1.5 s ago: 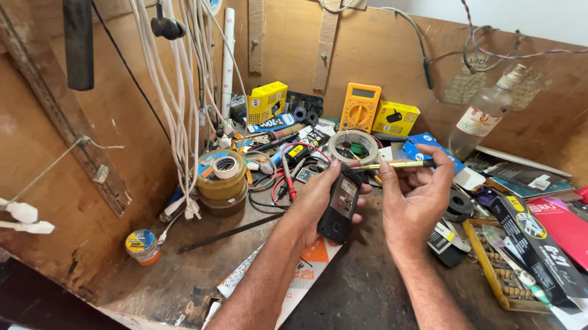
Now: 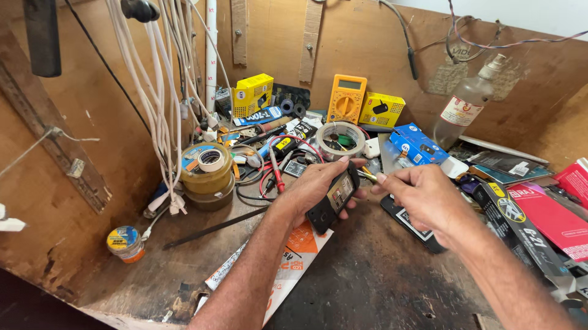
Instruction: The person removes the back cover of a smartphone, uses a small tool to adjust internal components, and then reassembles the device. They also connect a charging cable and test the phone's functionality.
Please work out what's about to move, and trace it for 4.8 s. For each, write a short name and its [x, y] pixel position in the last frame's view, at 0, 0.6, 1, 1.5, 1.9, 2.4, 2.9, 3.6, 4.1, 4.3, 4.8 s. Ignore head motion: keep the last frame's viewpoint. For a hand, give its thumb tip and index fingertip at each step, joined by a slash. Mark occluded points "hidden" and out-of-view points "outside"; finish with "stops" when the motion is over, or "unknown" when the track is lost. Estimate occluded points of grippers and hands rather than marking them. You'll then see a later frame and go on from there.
brass precision screwdriver: [370, 176] [386, 186] [374, 179] [371, 181] [369, 180] [369, 179] [367, 177] [381, 148] [372, 150] [371, 153] [377, 154]
left hand: [347, 159]/[367, 163] [352, 165]/[369, 175] [351, 163]/[369, 175] [352, 166]/[367, 177] [352, 167]/[368, 177] [351, 164]/[369, 174] [350, 168]/[365, 178] [338, 157]/[363, 169] [337, 167]/[355, 178] [347, 193]/[357, 177] [348, 193]/[356, 178]
right hand: [381, 179]/[378, 196] [383, 190]/[390, 191] [383, 184]/[393, 189] [373, 184]/[376, 187] [388, 201]/[377, 178] [374, 185]/[381, 202] [386, 190]/[380, 183] [372, 150]/[376, 125] [361, 148]/[393, 115] [364, 150]/[396, 118] [375, 151]/[400, 124]

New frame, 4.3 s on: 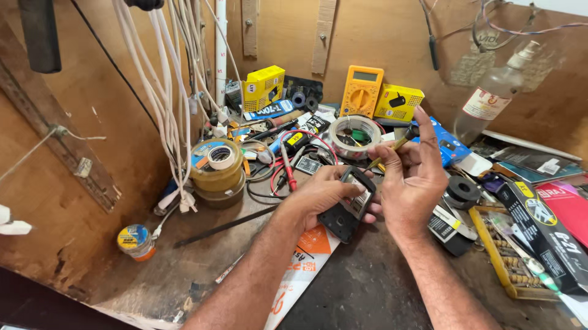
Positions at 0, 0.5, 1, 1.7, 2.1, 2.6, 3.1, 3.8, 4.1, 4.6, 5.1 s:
right hand: [381, 148]/[417, 113] [393, 149]/[421, 120] [390, 153]/[413, 128] [385, 155]/[413, 126] [389, 150]/[416, 123] [400, 149]/[419, 125] [394, 152]/[420, 124] [397, 149]/[424, 118] [387, 149]/[417, 121] [391, 144]/[416, 118] [396, 147]/[420, 117]

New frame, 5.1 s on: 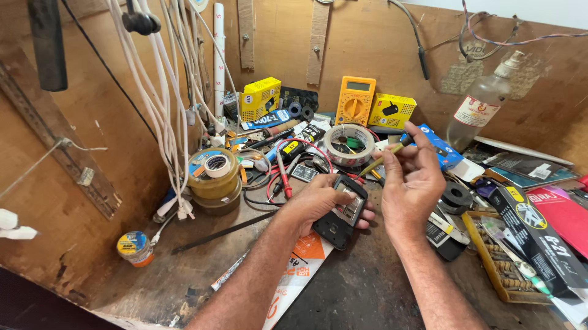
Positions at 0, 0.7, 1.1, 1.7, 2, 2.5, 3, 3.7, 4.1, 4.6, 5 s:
smartphone with white front and open black back: [341, 212] [341, 212] [341, 212] [340, 211] [340, 212] [340, 212] [340, 212] [367, 178] [375, 189] [384, 187] [378, 182]
brass precision screwdriver: [385, 157] [385, 156] [386, 155] [384, 153] [382, 153] [384, 151] [396, 158] [430, 165] [437, 167] stops
left hand: [353, 197]/[358, 186] [353, 197]/[359, 187] [353, 198]/[359, 188] [353, 199]/[359, 187] [354, 199]/[358, 187] [353, 199]/[360, 188] [352, 199]/[359, 187] [356, 186]/[362, 180] [358, 193]/[363, 192] [363, 197]/[365, 193] [356, 193]/[360, 188]
right hand: [385, 151]/[406, 123] [370, 156]/[405, 125] [366, 158]/[405, 129] [366, 156]/[401, 126] [372, 155]/[403, 123] [365, 157]/[401, 124] [391, 162]/[427, 128] [428, 162]/[467, 141] [435, 163]/[474, 143] stops

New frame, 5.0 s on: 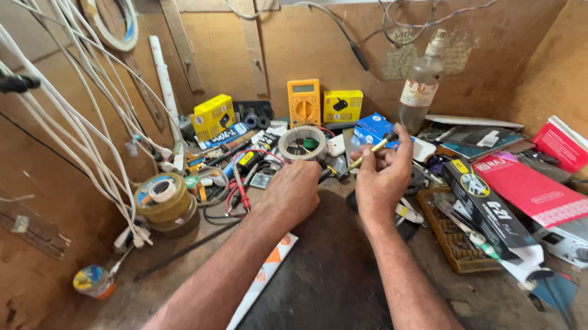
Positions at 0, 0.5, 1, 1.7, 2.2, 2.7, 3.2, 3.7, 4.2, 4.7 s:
smartphone with white front and open black back: [323, 176] [297, 188] [290, 188] [285, 186] [291, 183] [286, 173] [297, 171] [309, 168] [310, 177] [289, 179]
brass precision screwdriver: [371, 152] [362, 157] [329, 159] [330, 172] [326, 171] [311, 178] [340, 162] [352, 158] [348, 154] hidden
left hand: [304, 190]/[308, 185] [280, 158]/[309, 161] [266, 159]/[294, 149] [262, 160]/[284, 147] [276, 159]/[288, 159] [268, 157]/[276, 155] [276, 167]/[276, 159] [301, 180]/[264, 142] [317, 204]/[300, 150] [274, 157]/[280, 156]
right hand: [367, 149]/[395, 126] [361, 152]/[382, 128] [328, 163]/[337, 136] [313, 170]/[323, 154] [307, 170]/[312, 160] [281, 194]/[292, 172] [322, 160]/[319, 173] [334, 156]/[336, 167] [339, 144]/[329, 168] [331, 151]/[320, 169]

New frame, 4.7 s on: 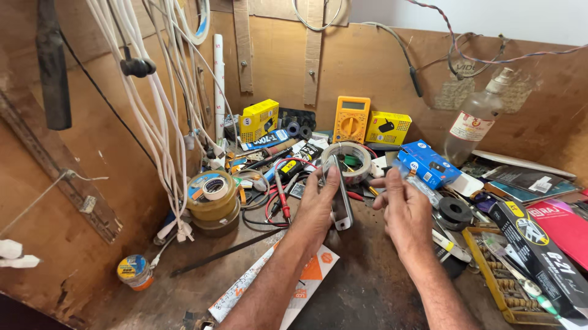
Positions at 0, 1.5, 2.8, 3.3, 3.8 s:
smartphone with white front and open black back: [339, 192] [337, 193] [350, 189] stops
brass precision screwdriver: hidden [373, 197] [383, 189] [384, 187] [423, 185]
left hand: [333, 168]/[330, 167] [328, 184]/[321, 169] [327, 190]/[338, 169] [343, 186]/[339, 171] [338, 189]/[327, 166]
right hand: [394, 172]/[372, 187] [357, 200]/[357, 201] [372, 188]/[368, 203] [373, 182]/[372, 206] [423, 194]/[427, 184]

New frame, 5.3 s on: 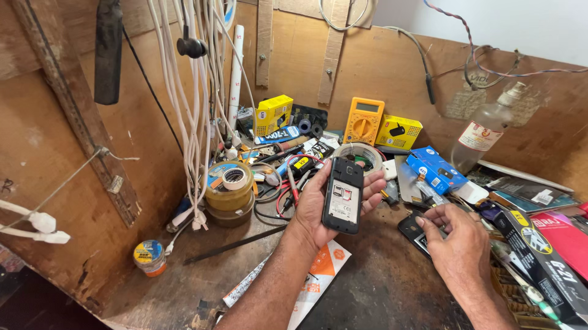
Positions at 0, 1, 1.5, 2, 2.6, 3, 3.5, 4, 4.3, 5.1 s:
smartphone with white front and open black back: [344, 195] [350, 199] [354, 203] [358, 207] [364, 219] stops
small flat metal pry blade: hidden hidden [417, 207] [423, 203] [390, 190] [369, 189] [364, 189] [362, 191] [360, 189] [367, 188]
left hand: [327, 158]/[368, 163] [330, 163]/[362, 156] [330, 167]/[362, 164] [339, 166]/[366, 163] [366, 212]/[373, 180] [366, 212]/[372, 183] [365, 212]/[368, 184] [367, 214]/[368, 188] [367, 209]/[370, 191] [366, 204]/[367, 184]
right hand: [418, 222]/[429, 220] [418, 224]/[422, 215] [425, 217]/[427, 208] [426, 210]/[430, 200] [392, 197]/[391, 189] [371, 194]/[372, 185] [368, 194]/[369, 185] [364, 191]/[365, 185] [362, 192]/[361, 189] [366, 193]/[367, 187]

